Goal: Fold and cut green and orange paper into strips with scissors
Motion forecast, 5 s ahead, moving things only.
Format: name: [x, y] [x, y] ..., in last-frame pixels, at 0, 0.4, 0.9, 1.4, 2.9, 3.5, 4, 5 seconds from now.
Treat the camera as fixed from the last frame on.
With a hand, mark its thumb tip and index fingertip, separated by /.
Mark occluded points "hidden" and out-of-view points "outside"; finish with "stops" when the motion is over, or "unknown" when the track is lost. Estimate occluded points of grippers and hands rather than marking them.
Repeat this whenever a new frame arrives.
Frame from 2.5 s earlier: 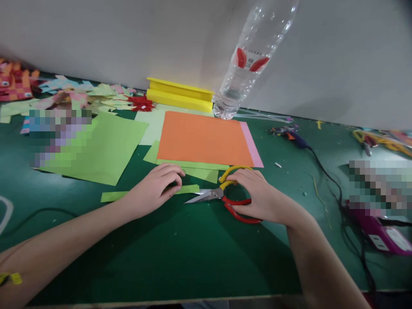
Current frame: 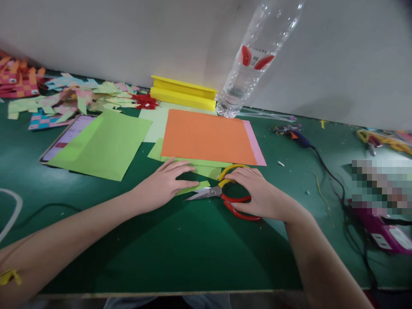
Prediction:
left hand: [181, 183]/[198, 186] [184, 185]/[197, 187] [183, 184]/[197, 187] [182, 183]/[195, 186] [182, 181]/[197, 183] [181, 192]/[195, 188] [184, 191]/[200, 189] [174, 185]/[198, 189]

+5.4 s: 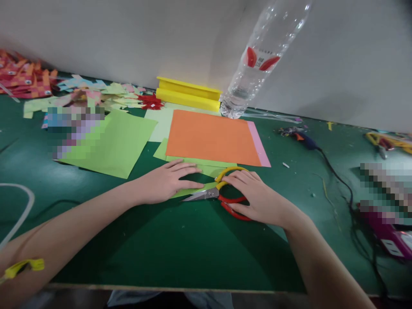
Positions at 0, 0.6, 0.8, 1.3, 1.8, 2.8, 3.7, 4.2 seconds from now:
red and yellow scissors: [218, 193] [217, 195] [217, 198] [219, 197] [221, 195] [221, 196] [230, 195] [230, 194]
green paper strip: [182, 192] [183, 193] [185, 191] [191, 191] [187, 191] [188, 192] [192, 185] [192, 185]
left hand: [180, 183]/[202, 187] [182, 185]/[202, 186] [180, 183]/[202, 183] [189, 194]/[198, 185] [180, 185]/[198, 187] [179, 185]/[200, 187] [185, 184]/[199, 177] [186, 184]/[197, 180]
right hand: [228, 202]/[220, 183] [226, 206]/[221, 187] [226, 209]/[221, 190] [228, 208]/[222, 189] [231, 205]/[224, 187] [231, 208]/[223, 188] [239, 205]/[234, 187] [239, 204]/[235, 187]

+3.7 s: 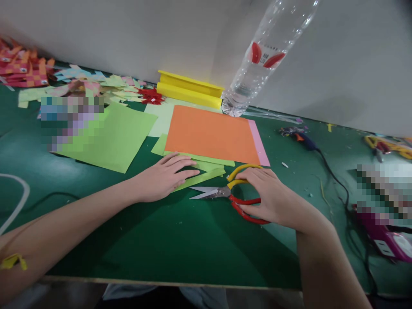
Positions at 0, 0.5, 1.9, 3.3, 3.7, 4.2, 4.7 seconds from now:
red and yellow scissors: [229, 192] [229, 192] [218, 192] [212, 193] [211, 193] [211, 199] [218, 200]
green paper strip: [191, 181] [191, 181] [189, 188] [188, 188] [187, 189] [188, 190] [192, 188]
left hand: [185, 180]/[198, 174] [185, 180]/[197, 176] [184, 183]/[202, 187] [185, 185]/[202, 182] stops
right hand: [237, 202]/[234, 185] [237, 202]/[234, 185] [228, 204]/[221, 185] [221, 204]/[215, 187] [220, 204]/[215, 185] [221, 205]/[215, 189] [228, 209]/[223, 189]

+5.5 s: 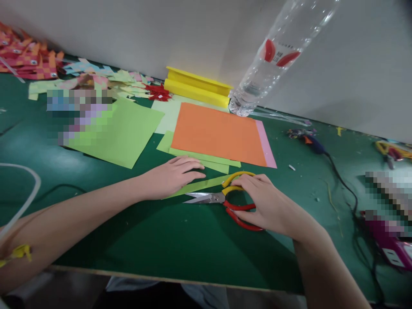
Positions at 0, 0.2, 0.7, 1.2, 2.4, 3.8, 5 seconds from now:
red and yellow scissors: [223, 198] [219, 197] [208, 196] [205, 196] [261, 147] [268, 156] [261, 153]
green paper strip: [198, 186] [197, 186] [196, 186] [196, 187] [201, 185] [207, 187] [201, 192]
green paper strip: [205, 158] [205, 158] [205, 158] [205, 158] [207, 158] [207, 180] [199, 184]
left hand: [185, 178]/[203, 178] [193, 183]/[203, 177] [195, 188]/[203, 177] [195, 188]/[204, 176] [184, 160]/[192, 162] [193, 185]/[198, 180] [182, 147]/[185, 140]
right hand: [232, 208]/[229, 191] [228, 208]/[226, 191] [218, 207]/[215, 187] [217, 206]/[211, 188] [256, 163]/[268, 149] [229, 196]/[220, 178] [258, 160]/[263, 153]

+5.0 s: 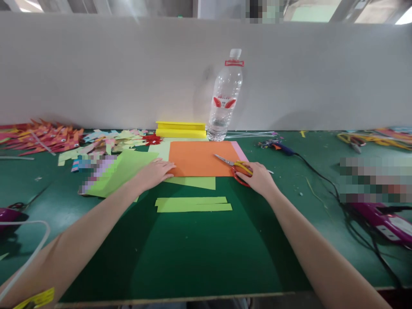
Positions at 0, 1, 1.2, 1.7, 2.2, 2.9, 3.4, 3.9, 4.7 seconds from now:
red and yellow scissors: [235, 166] [260, 165] stops
orange paper sheets: [202, 158] [200, 157] [200, 155] [184, 151] [218, 156] [198, 153] [198, 158] [192, 157] [175, 157]
left hand: [174, 175]/[176, 169] [170, 166]/[169, 167] [169, 163]/[168, 163] [171, 170]/[176, 159] [190, 178]/[187, 159] [180, 173]/[181, 163] [176, 171]/[180, 161] [158, 163]/[167, 158] [167, 167]/[154, 155]
right hand: [237, 172]/[241, 166] [222, 179]/[219, 166] [221, 167]/[217, 164] [220, 161]/[210, 150] [217, 155]/[217, 147] [208, 163]/[209, 156] [212, 163]/[209, 156] [214, 159]/[212, 149] [194, 184]/[192, 156]

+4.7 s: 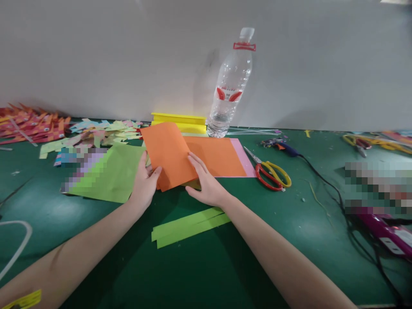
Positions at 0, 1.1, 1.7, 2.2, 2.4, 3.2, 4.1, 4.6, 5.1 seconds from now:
orange paper sheets: [170, 155] [186, 165] [184, 164] [185, 165] [191, 164] stops
green paper sheet: [111, 173] [111, 173] [111, 173] [111, 173] [113, 172] [130, 168] [131, 166] [131, 166] [154, 155]
left hand: [161, 166]/[147, 151] [164, 166]/[167, 163] [163, 167]/[166, 160] [157, 162]/[163, 156] [155, 164]/[155, 151] [156, 170]/[159, 158] [150, 171]/[157, 172] [152, 171]/[157, 171] [164, 178]/[174, 165]
right hand: [190, 187]/[188, 155] [197, 167]/[196, 164] [197, 165]/[195, 163] [199, 166]/[198, 164] [204, 166]/[204, 165] stops

